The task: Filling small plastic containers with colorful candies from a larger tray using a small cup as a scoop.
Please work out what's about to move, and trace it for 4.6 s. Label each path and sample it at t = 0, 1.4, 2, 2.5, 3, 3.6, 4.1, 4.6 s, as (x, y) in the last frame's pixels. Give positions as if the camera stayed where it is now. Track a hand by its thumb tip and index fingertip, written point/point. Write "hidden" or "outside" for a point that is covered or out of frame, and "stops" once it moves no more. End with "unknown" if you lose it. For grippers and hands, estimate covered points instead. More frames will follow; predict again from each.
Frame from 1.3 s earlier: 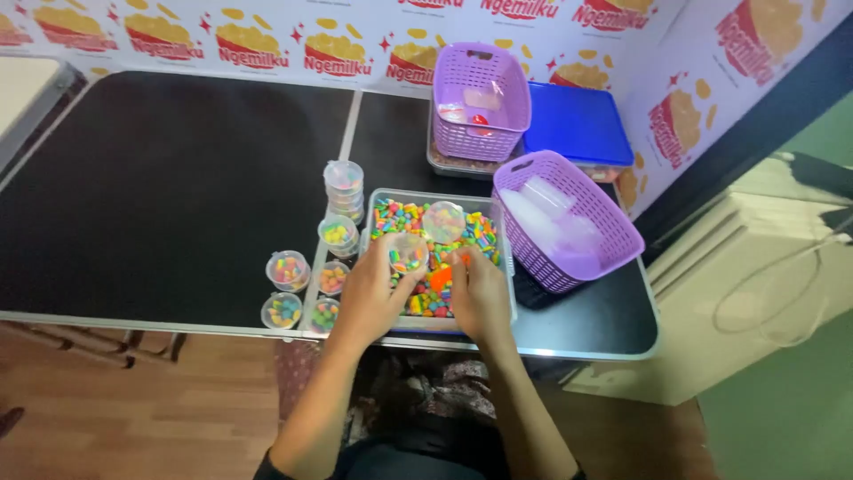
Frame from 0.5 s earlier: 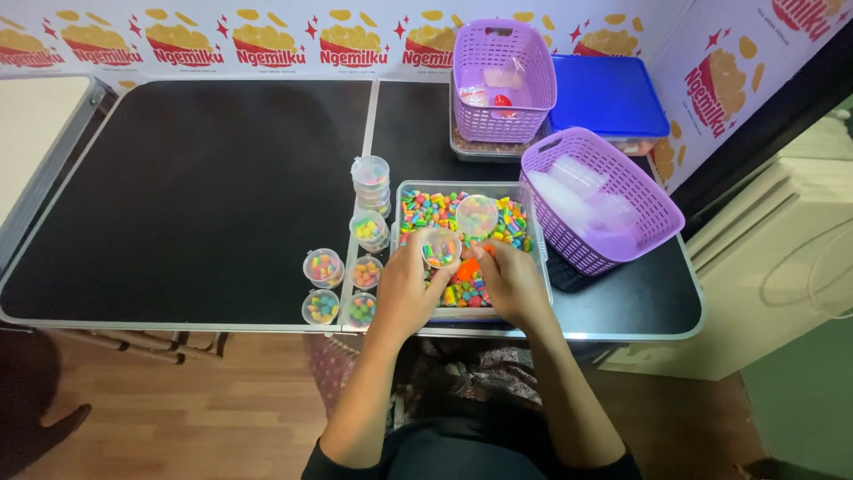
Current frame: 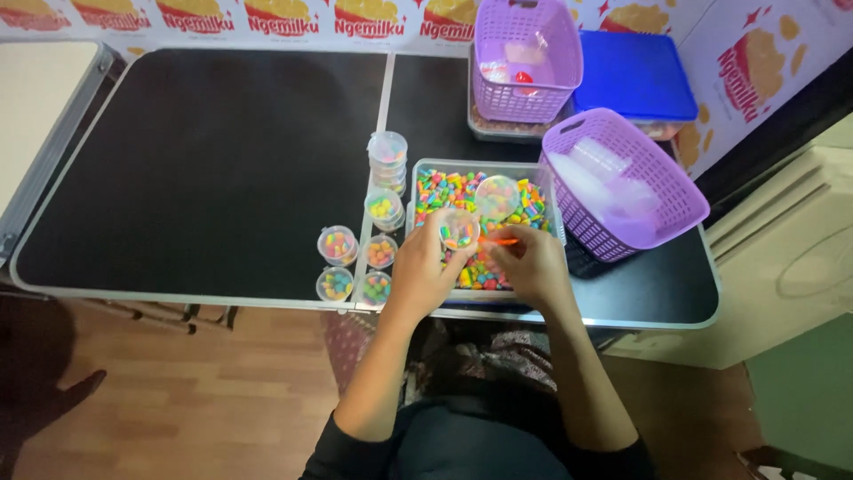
right hand: (485, 252)/(482, 241) (501, 232)/(502, 227) (502, 229)/(500, 226) (501, 231)/(496, 225) (500, 235)/(495, 231) (492, 246)/(491, 239) (498, 247)/(487, 245) (494, 240)/(488, 232)

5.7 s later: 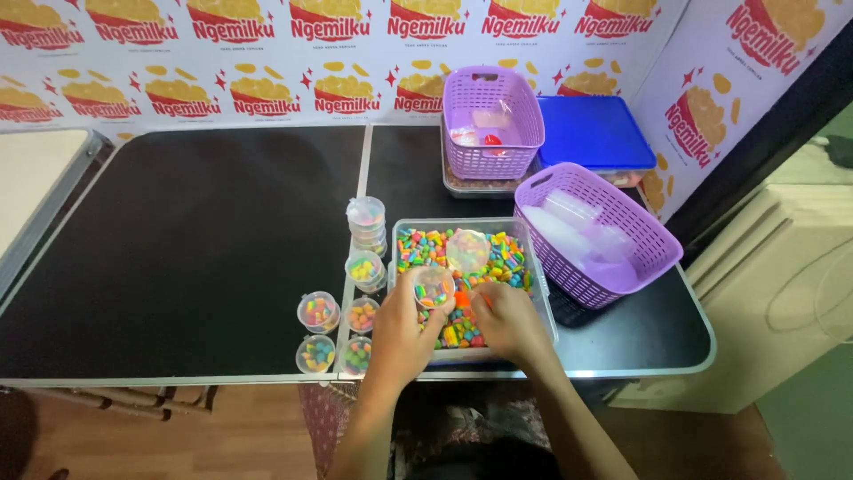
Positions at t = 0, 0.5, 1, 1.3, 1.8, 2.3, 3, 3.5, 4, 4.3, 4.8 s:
small orange plastic scoop: (465, 299) (462, 304) (462, 312) (461, 317) (462, 321) (469, 326) (458, 291) (455, 294) (476, 282) (515, 274) (495, 317)
left hand: (457, 303)/(430, 266) (448, 298)/(433, 269) (451, 299)/(423, 265) (451, 299)/(425, 266) (452, 298)/(426, 266) (452, 301)/(427, 268) (464, 312)/(440, 281) (465, 314)/(444, 279) (463, 310)/(438, 276) stops
right hand: (471, 296)/(469, 304) (472, 299)/(494, 315) (460, 313)/(453, 310) (460, 313)/(455, 312) (457, 320)/(456, 325) (472, 323)/(477, 335) (464, 293)/(467, 294) (462, 299)/(457, 296) (485, 287)/(480, 287) (526, 267)/(520, 276) (485, 319)/(485, 318)

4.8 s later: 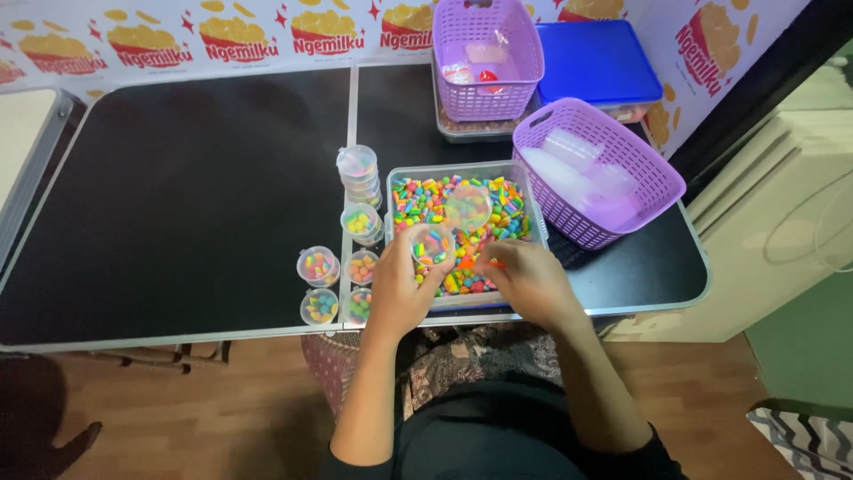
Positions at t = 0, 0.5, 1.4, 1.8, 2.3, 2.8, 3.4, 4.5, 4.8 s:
small orange plastic scoop: (490, 264) (483, 268) (485, 277) (487, 266) (470, 242) (496, 261) (500, 251) (498, 266) (499, 269)
right hand: (481, 266)/(480, 265) (485, 265)/(486, 265) (483, 270)/(484, 271) (488, 258)/(493, 267) (467, 242)/(471, 247) (497, 259)/(500, 254) (501, 251)/(504, 247) (492, 268)/(496, 264) (493, 268)/(495, 266)

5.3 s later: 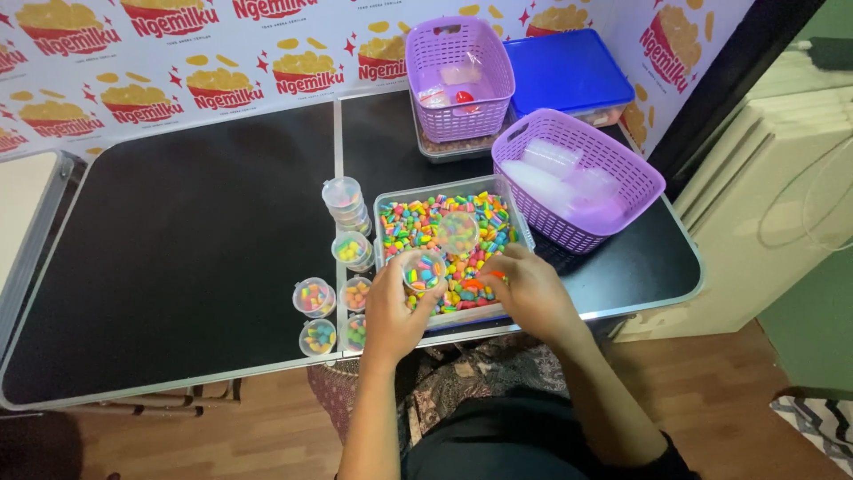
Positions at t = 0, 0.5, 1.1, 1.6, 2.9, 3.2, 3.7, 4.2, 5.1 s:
left hand: (447, 283)/(420, 253) (448, 286)/(426, 255) (448, 287)/(426, 255) (451, 289)/(427, 256) stops
right hand: (483, 280)/(485, 278) (487, 283)/(485, 282) (479, 277)/(484, 279) (477, 261)/(477, 270) (485, 271)/(492, 270) (485, 277)/(483, 279) (476, 281)/(488, 301) (480, 288)/(479, 299) (474, 293)/(471, 295)

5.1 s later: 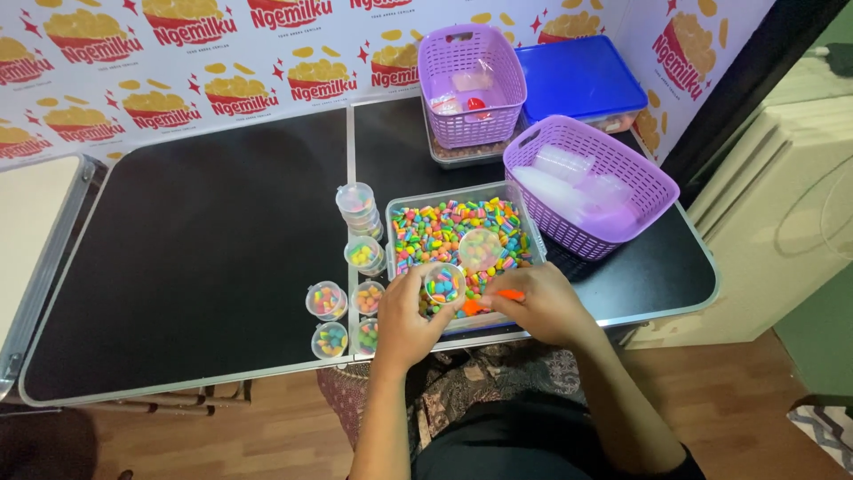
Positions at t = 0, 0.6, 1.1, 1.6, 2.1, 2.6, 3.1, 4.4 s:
small clear plastic cup with hinged lid: (444, 285) (443, 285) (440, 284) (443, 283) (438, 284) (434, 283) (463, 270) (472, 265)
small orange plastic scoop: (490, 301) (490, 302) (494, 293) (467, 270) (465, 273) (508, 292) (495, 299) (495, 299)
left hand: (463, 298)/(440, 266) (460, 303)/(440, 267) (459, 296)/(439, 263) (463, 299)/(439, 268) (456, 294)/(436, 262) (456, 296)/(431, 262) (496, 295)/(462, 256) (475, 284)/(463, 261)
right hand: (486, 298)/(482, 300) (481, 300)/(487, 310) (495, 284)/(503, 304) (461, 267)/(475, 278) (461, 276)/(469, 276) (503, 288)/(521, 287) (452, 322)/(464, 250) (468, 276)/(472, 256)

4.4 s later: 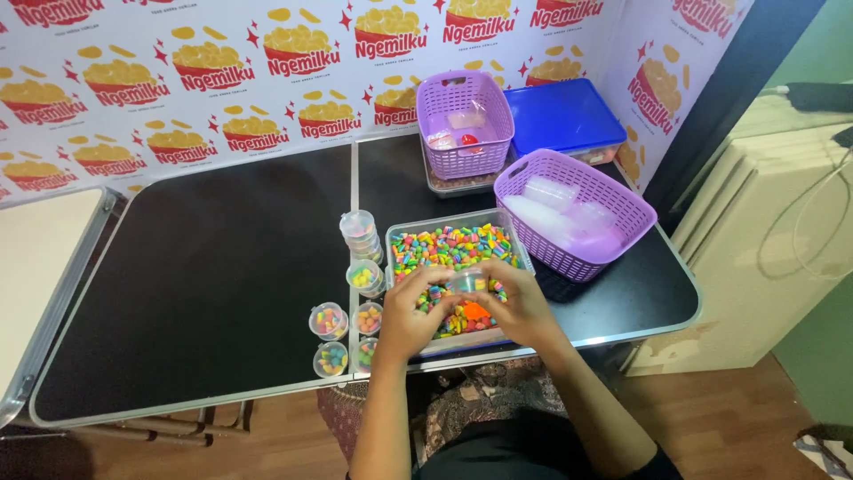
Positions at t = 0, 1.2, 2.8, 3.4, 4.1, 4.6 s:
small clear plastic cup with hinged lid: (465, 281) (468, 287) (322, 275) (324, 351) stops
small orange plastic scoop: (477, 311) (477, 311) (468, 306) (470, 305) (495, 309) (495, 309)
left hand: (467, 299)/(457, 277) (466, 301)/(465, 277) (336, 287)/(327, 263) (340, 355)/(320, 346) (390, 423)/(385, 418) (497, 434)/(500, 446)
right hand: (461, 292)/(465, 273) (468, 297)/(471, 276) (450, 307)/(444, 293) (452, 304)/(449, 293) (584, 232)/(582, 208) (590, 209)/(577, 212)

